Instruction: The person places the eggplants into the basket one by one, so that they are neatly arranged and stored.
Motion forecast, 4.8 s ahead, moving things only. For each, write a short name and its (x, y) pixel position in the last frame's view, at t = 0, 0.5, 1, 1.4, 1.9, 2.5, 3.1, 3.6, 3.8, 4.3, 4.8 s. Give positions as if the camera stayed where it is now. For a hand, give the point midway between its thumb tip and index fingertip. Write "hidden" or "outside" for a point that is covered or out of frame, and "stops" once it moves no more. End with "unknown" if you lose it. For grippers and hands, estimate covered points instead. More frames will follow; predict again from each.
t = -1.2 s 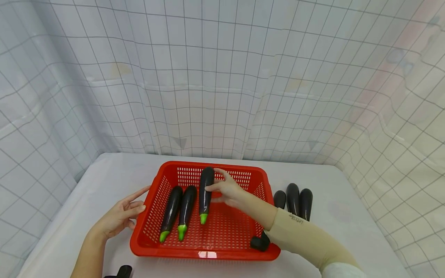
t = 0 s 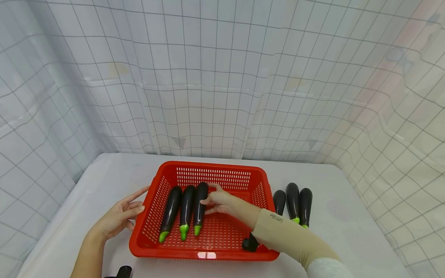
right hand: (198, 193) (199, 196) (198, 195) (199, 191) (208, 174) (227, 164) (259, 156) (286, 161) (297, 163) (309, 177) (313, 187)

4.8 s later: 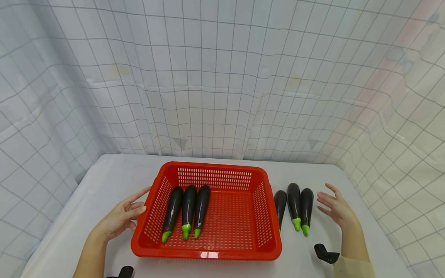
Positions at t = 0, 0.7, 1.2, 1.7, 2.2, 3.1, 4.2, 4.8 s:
dark purple eggplant with green stem: (306, 210) (306, 210) (306, 210) (306, 210) (307, 210) (308, 193) (273, 183) (249, 191)
right hand: (314, 187) (309, 196) (305, 198) (303, 198) (304, 198) (309, 184) (273, 171) (247, 177)

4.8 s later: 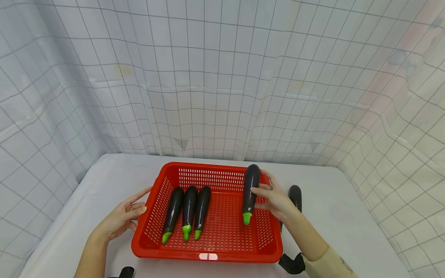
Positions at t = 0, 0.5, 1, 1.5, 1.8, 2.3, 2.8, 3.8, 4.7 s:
dark purple eggplant with green stem: (250, 192) (233, 205) (223, 211) (221, 216) (220, 220) (219, 221) stops
right hand: (248, 178) (230, 189) (219, 196) (217, 202) (215, 205) (215, 207) (215, 210) (224, 189) (269, 169)

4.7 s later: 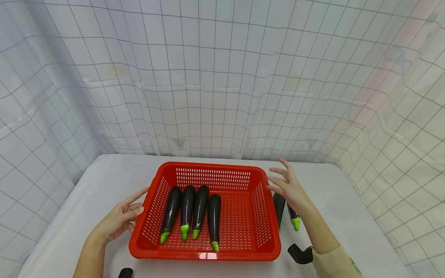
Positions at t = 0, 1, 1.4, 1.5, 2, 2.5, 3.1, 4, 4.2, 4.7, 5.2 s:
dark purple eggplant with green stem: (294, 213) (294, 213) (294, 213) (294, 213) (294, 213) (293, 205) (293, 205) (295, 193) (294, 189) (287, 182) (265, 185)
right hand: (267, 167) (300, 179) (299, 185) (298, 186) (294, 189) (290, 192) (289, 192) (292, 181) (291, 177) (284, 169) (263, 170)

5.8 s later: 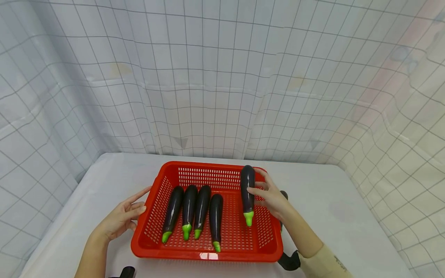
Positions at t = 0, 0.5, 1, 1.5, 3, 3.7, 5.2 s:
dark purple eggplant with green stem: (248, 194) (236, 200) (231, 203) (230, 208) (229, 213) stops
right hand: (244, 178) (232, 183) (226, 188) (225, 193) (225, 197) (232, 181) (288, 181)

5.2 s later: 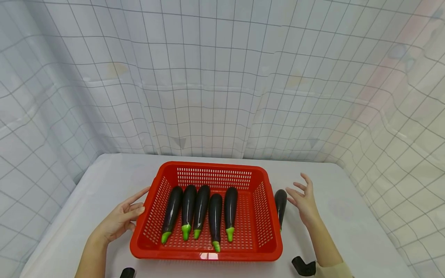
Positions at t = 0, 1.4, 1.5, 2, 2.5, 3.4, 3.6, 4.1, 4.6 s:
dark purple eggplant with green stem: (280, 208) (280, 208) (280, 208) (280, 210) (282, 212) (288, 193) (285, 190) (274, 188) (259, 193)
right hand: (287, 180) (278, 198) (278, 199) (275, 200) (277, 199) (284, 181) (282, 178) (270, 174) (254, 179)

